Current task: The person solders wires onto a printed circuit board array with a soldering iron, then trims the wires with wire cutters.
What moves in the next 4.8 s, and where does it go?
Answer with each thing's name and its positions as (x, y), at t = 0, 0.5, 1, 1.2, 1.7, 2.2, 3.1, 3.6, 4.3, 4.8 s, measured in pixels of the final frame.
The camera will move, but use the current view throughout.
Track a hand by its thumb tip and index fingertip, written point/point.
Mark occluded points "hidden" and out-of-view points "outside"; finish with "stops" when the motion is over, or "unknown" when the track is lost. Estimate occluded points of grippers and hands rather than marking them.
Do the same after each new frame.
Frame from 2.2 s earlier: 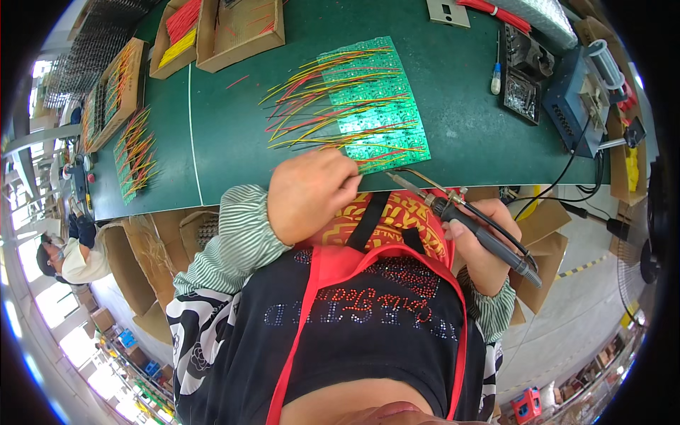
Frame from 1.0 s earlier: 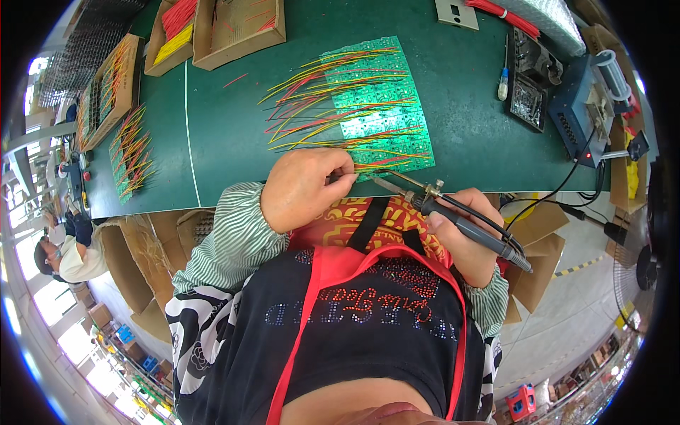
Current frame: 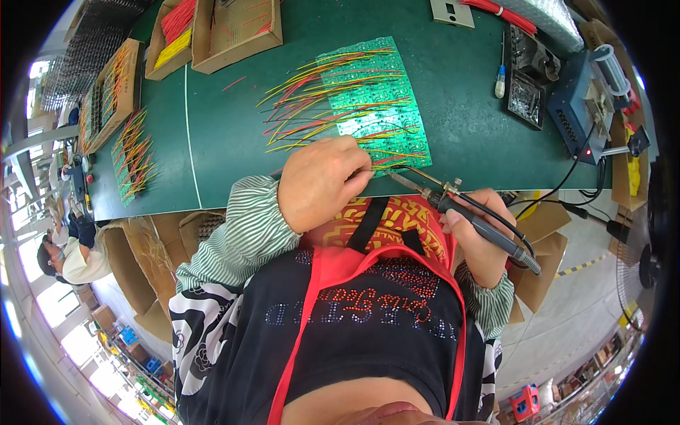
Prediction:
grey soldering iron with solder feed tube: (465, 217) (485, 217) (496, 207) (502, 201) (509, 176) (516, 167) (513, 174) (514, 182) (511, 193) (508, 208)
left hand: (365, 175)/(359, 171) (369, 172)/(363, 168) (280, 171)/(278, 166) (234, 74)/(232, 74) (242, 11)/(240, 5) outside outside outside (240, 119)/(240, 119) (349, 140)/(341, 131)
right hand: (448, 214)/(457, 204) (467, 219)/(476, 204) (479, 206)/(486, 197) (482, 195)/(491, 188) (504, 171)/(507, 170) (514, 157)/(512, 158) (512, 169)/(511, 165) (511, 176)/(511, 170) (505, 188)/(507, 182) (501, 202)/(505, 195)

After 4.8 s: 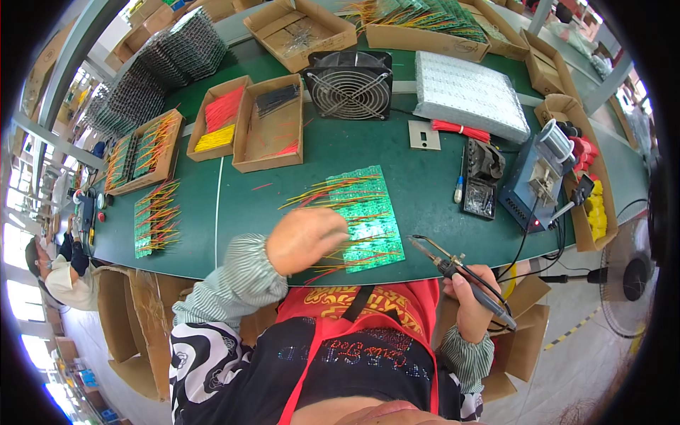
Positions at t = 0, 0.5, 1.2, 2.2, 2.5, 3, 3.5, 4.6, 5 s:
grey soldering iron with solder feed tube: (464, 280) (459, 290) (446, 293) (457, 294) (456, 292) (458, 293) (471, 280) (467, 259) (457, 254)
bunch of short black wires: hidden (354, 252) (366, 258) (380, 255) (386, 255) (389, 256) hidden hidden hidden
left hand: (344, 238)/(339, 233) (364, 256)/(360, 252) (373, 261)/(368, 257) (380, 260)/(375, 256) (385, 260)/(380, 256) (388, 261)/(383, 257) (390, 261)/(385, 257) (266, 90)/(263, 87) (343, 200)/(342, 197)
right hand: (458, 277)/(461, 272) (449, 290)/(457, 282) (431, 291)/(438, 285) (446, 291)/(451, 285) (444, 288)/(448, 282) (445, 290)/(450, 285) (466, 273)/(466, 270) (460, 253)/(464, 251) (449, 251)/(453, 248)

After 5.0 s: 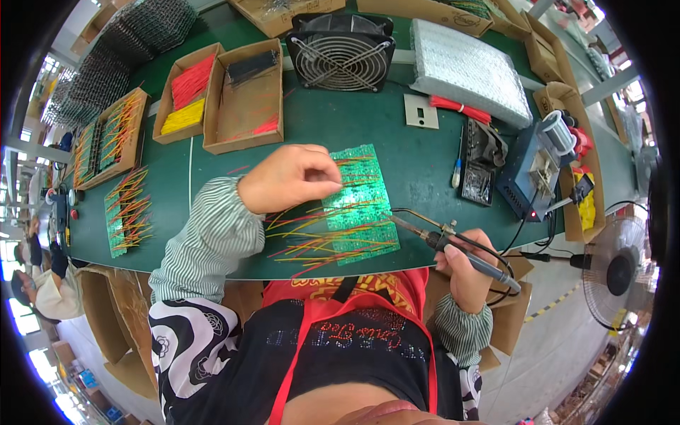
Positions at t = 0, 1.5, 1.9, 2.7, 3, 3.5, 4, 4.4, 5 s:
grey soldering iron with solder feed tube: (457, 251) (443, 262) (453, 261) (451, 252) (451, 249) (456, 247) (460, 242) (457, 237) (456, 230)
left hand: (335, 192)/(332, 187) (361, 239)/(362, 237) (360, 238)/(360, 235) (361, 230)/(360, 227) (358, 232)/(355, 227) (365, 225)/(356, 222) (300, 182)/(290, 178) outside/(240, 1) (270, 130)/(267, 124)
right hand: (449, 248)/(453, 243) (432, 261)/(437, 255) (431, 259)/(435, 253) (445, 250)/(448, 243) (446, 248)/(449, 241) (451, 246)/(454, 239) (458, 240)/(461, 237) (453, 236)/(456, 231) (450, 227)/(454, 223)

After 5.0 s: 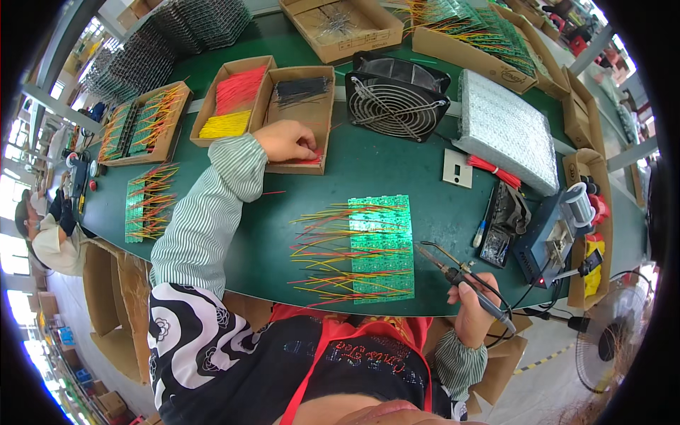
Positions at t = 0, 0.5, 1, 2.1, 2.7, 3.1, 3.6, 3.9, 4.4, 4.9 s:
grey soldering iron with solder feed tube: (467, 287) (465, 289) (431, 280) (407, 289) (435, 276) (426, 263) (446, 268) (449, 265) (440, 266) (426, 254)
bunch of short red wires: (312, 158) (310, 158) (308, 156) (284, 195) (311, 201) (330, 205) (358, 211) (374, 209) (357, 208) (357, 207)
left hand: (310, 158)/(307, 151) (310, 156)/(305, 149) (308, 149)/(306, 144) (285, 189)/(289, 186) (356, 254)/(360, 247) (401, 310)/(406, 304) (358, 216)/(352, 211) (372, 215)/(367, 209) (357, 216)/(351, 210) (354, 214)/(350, 211)
right hand: (463, 284)/(467, 280) (458, 287)/(462, 283) (416, 281)/(433, 268) (392, 295)/(412, 279) (419, 284)/(440, 264) (414, 270)/(432, 250) (431, 271)/(442, 259) (435, 268)/(446, 255) (425, 263)/(435, 254) (409, 250)/(416, 244)

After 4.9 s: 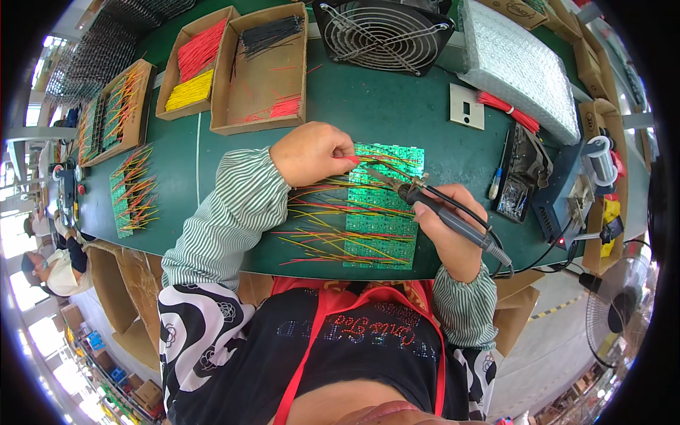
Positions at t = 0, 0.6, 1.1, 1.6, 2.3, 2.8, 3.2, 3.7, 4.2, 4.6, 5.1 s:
grey soldering iron with solder feed tube: (438, 210) (455, 215) (456, 219) (453, 214) (464, 222) (454, 213) (452, 214) (463, 216) (471, 220) (465, 215) (475, 219)
bunch of short red wires: (350, 158) (350, 158) (364, 159) (367, 161) (366, 162) (354, 155) (357, 159) (358, 158) (382, 159) stops
left hand: (350, 165)/(345, 161) (350, 167)/(345, 161) (369, 167)/(363, 162) (372, 167)/(366, 161) (370, 170)/(363, 166) (365, 163)/(355, 158) (367, 166)/(357, 161) (367, 165)/(355, 160) (385, 164)/(378, 159) stops
right hand: (418, 207)/(425, 198) (439, 214)/(446, 202) (441, 215)/(447, 206) (436, 211)/(442, 202) (446, 219)/(453, 210) (435, 211)/(442, 202) (433, 209)/(440, 201) (449, 215)/(454, 205) (455, 217)/(461, 209) (450, 211)/(455, 204) (461, 217)/(466, 209)

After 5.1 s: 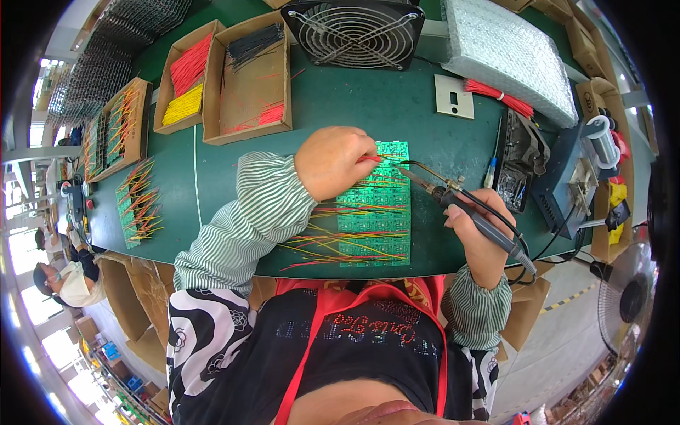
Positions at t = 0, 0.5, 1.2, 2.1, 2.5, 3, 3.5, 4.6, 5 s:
grey soldering iron with solder feed tube: (467, 211) (476, 215) (478, 217) (426, 236) (434, 229) (445, 246) (457, 250) (451, 240) (443, 234)
bunch of short red wires: (371, 157) (388, 156) (391, 157) (330, 190) (335, 185) (301, 163) (311, 173) (354, 185) (351, 187)
left hand: (374, 163)/(365, 160) (391, 163)/(383, 159) (393, 164)/(386, 159) (337, 196)/(329, 191) (342, 192)/(332, 188) (304, 174)/(300, 172) (316, 177)/(315, 170) (355, 191)/(350, 185) (355, 192)/(349, 189)
right hand: (452, 210)/(458, 202) (460, 211)/(465, 204) (463, 214)/(470, 205) (406, 235)/(414, 224) (411, 230)/(420, 220) (417, 239)/(425, 230) (435, 243)/(442, 235) (431, 237)/(439, 228) (423, 232)/(432, 224)

